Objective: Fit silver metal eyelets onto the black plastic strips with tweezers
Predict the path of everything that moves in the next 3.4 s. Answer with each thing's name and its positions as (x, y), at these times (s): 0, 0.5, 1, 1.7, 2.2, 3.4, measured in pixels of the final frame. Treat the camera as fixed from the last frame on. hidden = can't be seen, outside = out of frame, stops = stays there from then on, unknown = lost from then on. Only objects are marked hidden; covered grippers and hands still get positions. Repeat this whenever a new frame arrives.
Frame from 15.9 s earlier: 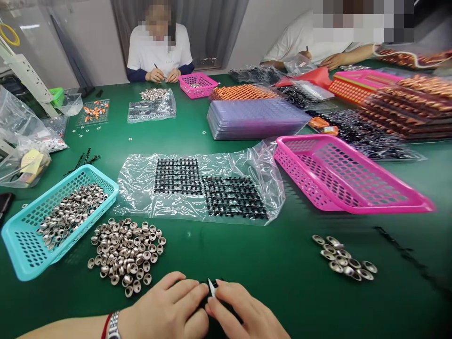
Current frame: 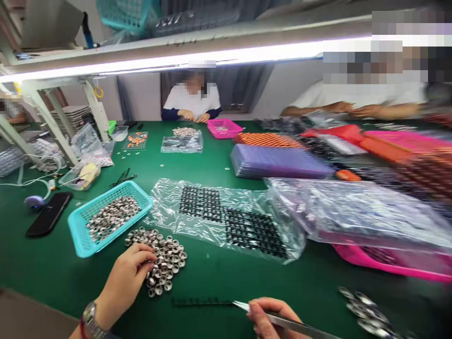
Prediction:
silver metal tweezers: hidden (272, 301) (286, 311) (265, 315) (263, 316) (263, 308)
black plastic strip: (202, 302) (202, 302) (206, 301) (211, 300) (211, 300) (207, 301)

